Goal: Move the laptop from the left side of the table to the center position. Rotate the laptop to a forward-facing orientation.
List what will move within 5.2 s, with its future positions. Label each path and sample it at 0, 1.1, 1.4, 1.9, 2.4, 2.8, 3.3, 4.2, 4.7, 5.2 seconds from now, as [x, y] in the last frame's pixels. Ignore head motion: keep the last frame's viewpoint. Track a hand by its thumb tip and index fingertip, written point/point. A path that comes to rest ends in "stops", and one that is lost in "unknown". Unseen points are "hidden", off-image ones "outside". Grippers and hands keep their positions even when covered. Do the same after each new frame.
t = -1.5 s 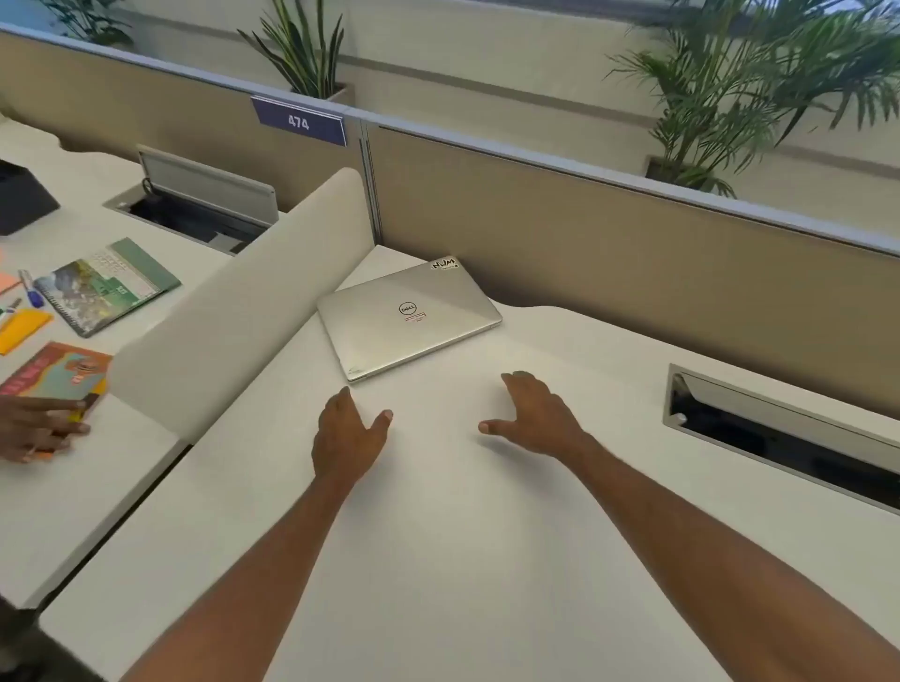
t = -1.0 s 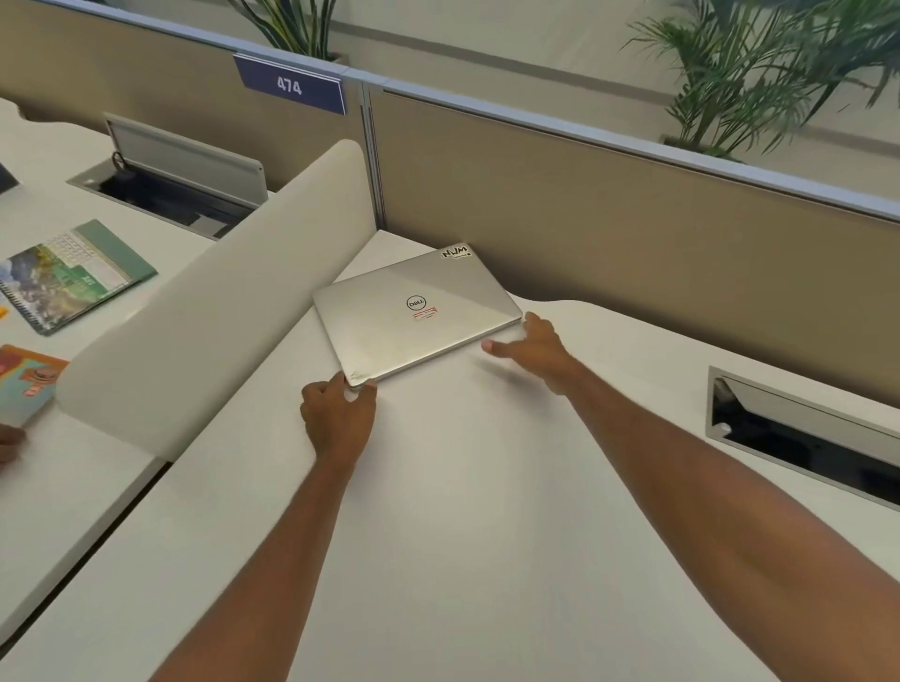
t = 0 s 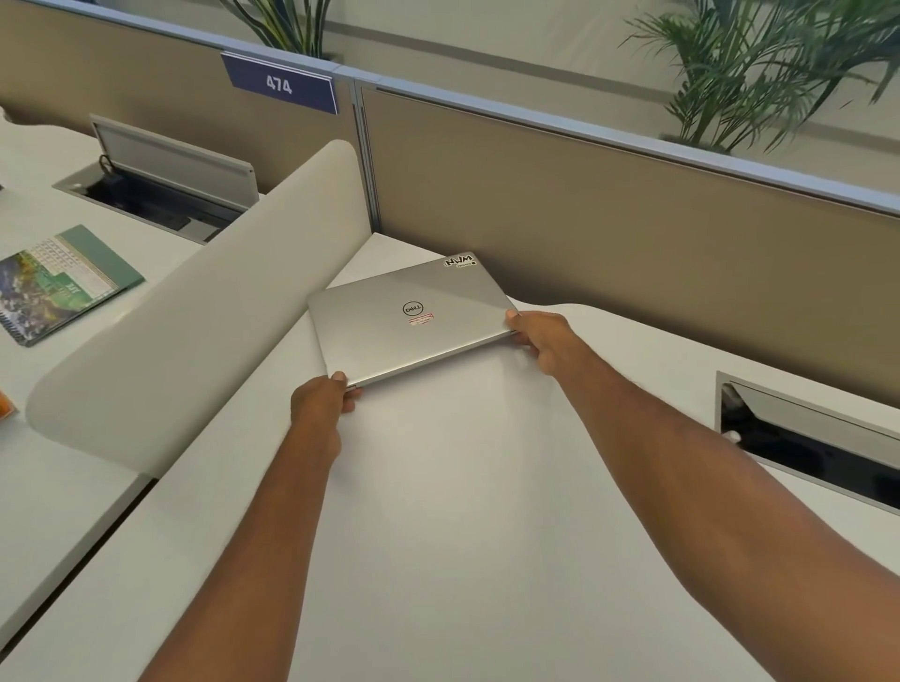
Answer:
silver Dell laptop: [413, 314] [439, 360] [459, 388] [543, 432] [737, 581] outside outside outside outside outside
left hand: [338, 375]/[344, 380] [343, 449]/[354, 429] [352, 411]/[366, 411] [417, 451]/[429, 458] [547, 568]/[583, 585] outside outside outside outside outside/[859, 677]
right hand: [507, 317]/[510, 323] [527, 340]/[521, 339] [556, 374]/[547, 374] [664, 423]/[645, 420] outside/[856, 568] outside outside outside outside outside

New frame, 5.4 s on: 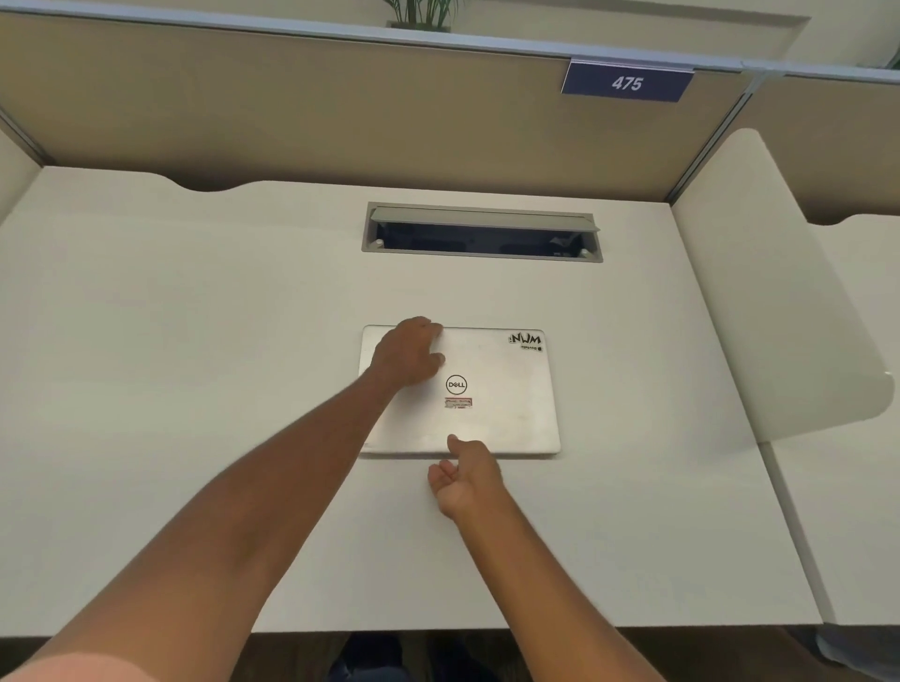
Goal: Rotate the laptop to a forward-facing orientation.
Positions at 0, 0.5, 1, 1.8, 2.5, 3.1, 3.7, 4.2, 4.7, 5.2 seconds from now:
left hand: [439, 356]/[434, 331] [454, 341]/[451, 327] [441, 344]/[431, 335] [410, 371]/[405, 373] [407, 393]/[402, 390] [432, 379]/[427, 345] [445, 331]/[443, 315] [468, 314]/[457, 297] [475, 299]/[451, 294] [422, 296]/[399, 308]
right hand: [442, 442]/[445, 445] [447, 445]/[449, 452] [459, 449]/[464, 454] [515, 393]/[520, 393] [525, 397]/[524, 396] [435, 446]/[437, 464] [434, 451]/[434, 456] [430, 471]/[432, 468] [432, 466]/[446, 469] [461, 466]/[475, 464]

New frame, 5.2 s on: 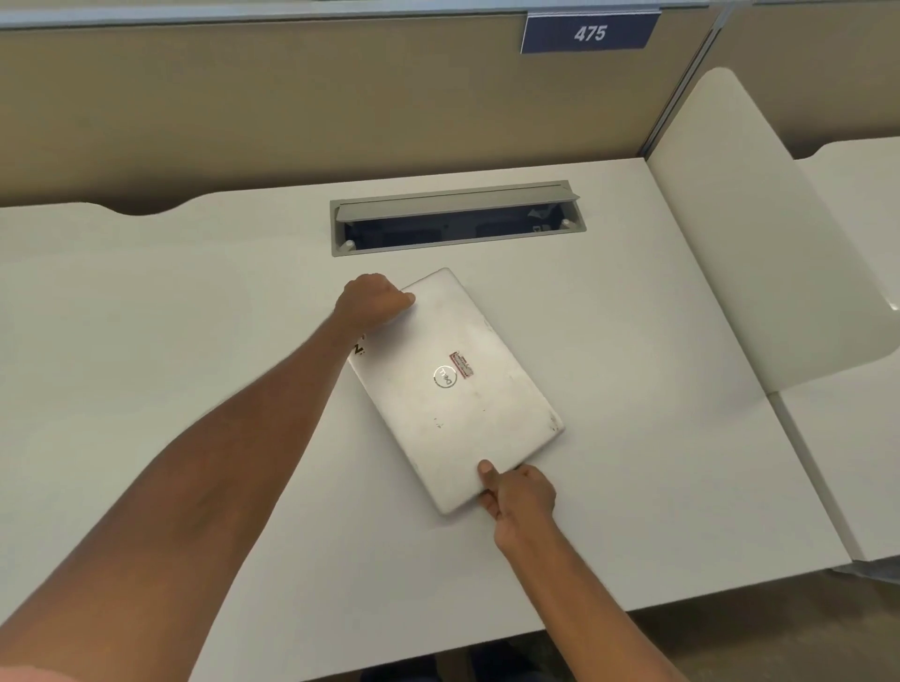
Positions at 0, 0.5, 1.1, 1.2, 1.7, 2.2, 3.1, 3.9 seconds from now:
left hand: [407, 298]/[384, 315] [374, 354]/[354, 374] [367, 392]/[365, 402] [369, 393]/[370, 402] [371, 399]/[371, 404] [367, 403]/[362, 401] [388, 478]/[352, 417] [389, 477]/[352, 416]
right hand: [477, 471]/[492, 466] [539, 404]/[544, 392] [541, 387]/[544, 373] [541, 386]/[545, 371] [543, 388]/[545, 378] [545, 392]/[560, 391] [538, 455]/[556, 390] [538, 455]/[558, 390]

